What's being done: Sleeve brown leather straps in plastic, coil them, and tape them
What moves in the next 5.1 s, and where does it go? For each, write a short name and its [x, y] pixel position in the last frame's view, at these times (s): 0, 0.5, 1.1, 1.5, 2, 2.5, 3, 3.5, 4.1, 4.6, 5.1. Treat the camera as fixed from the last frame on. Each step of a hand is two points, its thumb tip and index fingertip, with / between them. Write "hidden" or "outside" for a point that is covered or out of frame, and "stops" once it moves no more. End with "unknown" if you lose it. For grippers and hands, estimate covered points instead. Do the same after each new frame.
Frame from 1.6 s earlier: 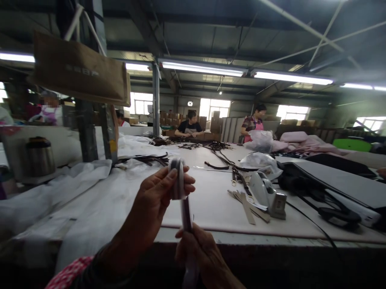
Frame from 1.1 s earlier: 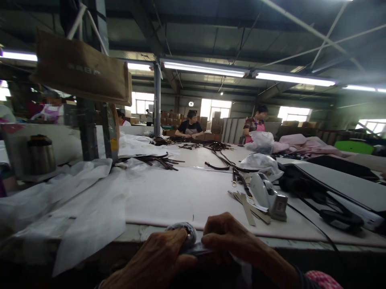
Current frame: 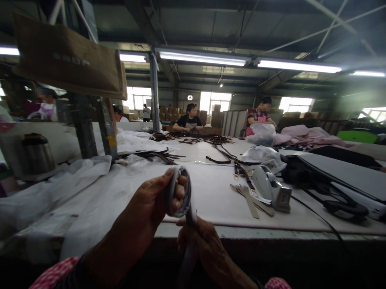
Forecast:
brown leather strap in plastic sleeve: [180, 193] [187, 176] [189, 202] [191, 202] [193, 195] [191, 193] [190, 197] [194, 195] [195, 192] [195, 192] [191, 184]
left hand: [178, 174]/[186, 183] [193, 186]/[191, 187] [195, 219]/[192, 215] [201, 208]/[189, 214] [191, 178]/[193, 201] [186, 174]/[189, 186] [193, 201]/[194, 196] [189, 203]/[194, 198] [194, 201]/[197, 195] [196, 201]/[196, 200] [192, 187]/[190, 190]
right hand: [189, 222]/[179, 225] [192, 222]/[184, 227] [208, 220]/[208, 216] [209, 203]/[202, 204] [201, 200]/[196, 197] [197, 187]/[197, 197] [199, 198]/[196, 196] [202, 205]/[194, 195] [201, 201]/[197, 191] [202, 197]/[198, 197] [233, 184]/[230, 184]

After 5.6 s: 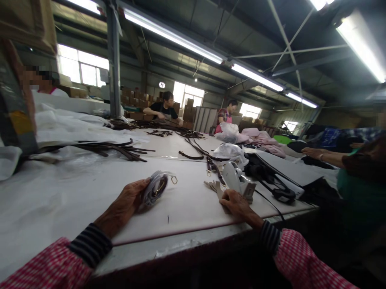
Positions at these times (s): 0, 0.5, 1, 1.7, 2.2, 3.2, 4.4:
beige paper strip: hidden hidden hidden [214, 190] [214, 188] [217, 187] [225, 183]
right hand: [223, 200]/[224, 202] [219, 197]/[221, 199] [219, 197]/[217, 194] [216, 192]/[217, 188] [217, 191]/[217, 188] [215, 191]/[223, 197] [221, 184]/[219, 186]

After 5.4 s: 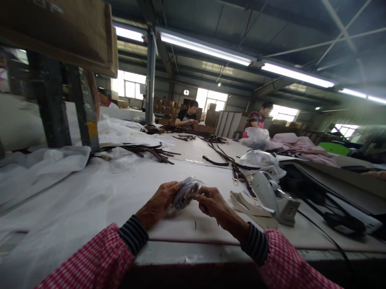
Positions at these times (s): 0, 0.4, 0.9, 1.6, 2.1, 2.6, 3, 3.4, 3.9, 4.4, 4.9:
brown leather strap in plastic sleeve: [187, 193] [186, 194] [185, 193] [186, 191] [183, 186] [183, 189] [184, 190] [186, 192] [181, 198] [179, 194] [179, 194]
beige paper strip: [195, 195] [191, 195] [188, 202] hidden hidden hidden hidden hidden hidden hidden hidden
left hand: [184, 183]/[187, 192] [185, 184]/[186, 191] [185, 184]/[184, 193] [186, 184]/[184, 192] [185, 181]/[181, 190] [185, 197]/[183, 198] [185, 197]/[183, 200] [183, 194]/[185, 192] [182, 190]/[185, 193] [185, 204]/[182, 194] [186, 203]/[192, 196]
right hand: [194, 195]/[196, 202] [192, 194]/[191, 197] [188, 195]/[187, 200] [187, 192]/[186, 198] [190, 202]/[184, 199] [188, 199]/[185, 206] [186, 203]/[184, 207] [187, 200]/[185, 203] [184, 197]/[185, 192] [180, 196]/[185, 197] [186, 195]/[185, 197]

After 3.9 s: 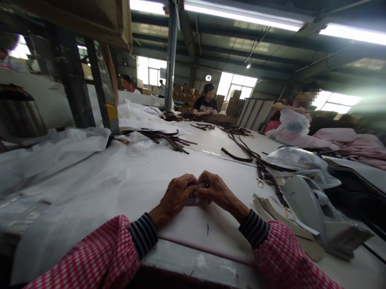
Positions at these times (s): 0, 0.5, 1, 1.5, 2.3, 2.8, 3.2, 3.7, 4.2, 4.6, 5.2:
brown leather strap in plastic sleeve: [194, 195] [192, 189] [192, 190] [193, 187] [194, 191] [199, 190] [242, 186] [232, 184] [229, 180] stops
piece of clear tape: hidden hidden hidden hidden hidden hidden hidden hidden [370, 240] [324, 219] [234, 182]
left hand: [196, 186]/[198, 190] [198, 202]/[195, 190] [199, 202]/[206, 194] [197, 198]/[206, 192] [195, 202]/[200, 195] [197, 198]/[196, 196] [242, 193]/[236, 192] [236, 189]/[230, 189] [235, 183]/[228, 184] stops
right hand: [197, 194]/[198, 188] [193, 193]/[198, 194] [199, 193]/[198, 195] [200, 196]/[194, 196] [207, 214]/[194, 196] [310, 227]/[295, 210] [369, 224]/[371, 231] [377, 229]/[384, 236] [364, 241]/[384, 258] [325, 223]/[329, 235] [233, 182]/[238, 190]

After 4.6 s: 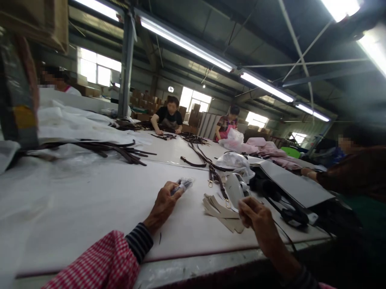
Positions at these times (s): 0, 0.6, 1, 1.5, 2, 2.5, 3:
brown leather strap in plastic sleeve: [182, 187] [181, 186] [178, 186] [177, 195] [179, 196] [181, 202] [136, 206]
piece of clear tape: [239, 201] [184, 187] [181, 187] hidden hidden hidden hidden
left hand: [185, 187]/[184, 191] [184, 187]/[182, 191] [182, 188]/[180, 191] [180, 187]/[179, 195] [180, 188]/[179, 196] [190, 206]/[186, 210] [128, 214]/[138, 209]
right hand: [238, 203]/[242, 211] [183, 187]/[188, 193] [181, 186]/[186, 194] [182, 184]/[185, 194] [186, 194]/[187, 192] [189, 208]/[184, 203] [213, 208]/[210, 204]

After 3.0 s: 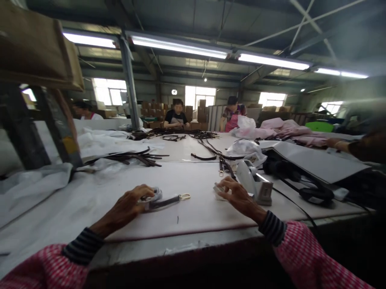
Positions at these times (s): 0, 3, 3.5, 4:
thin white plastic bag: hidden [99, 173] [97, 175] [83, 175]
left hand: [148, 203]/[155, 199] [95, 183]/[91, 178] [94, 182]/[92, 178] [90, 182]/[90, 179]

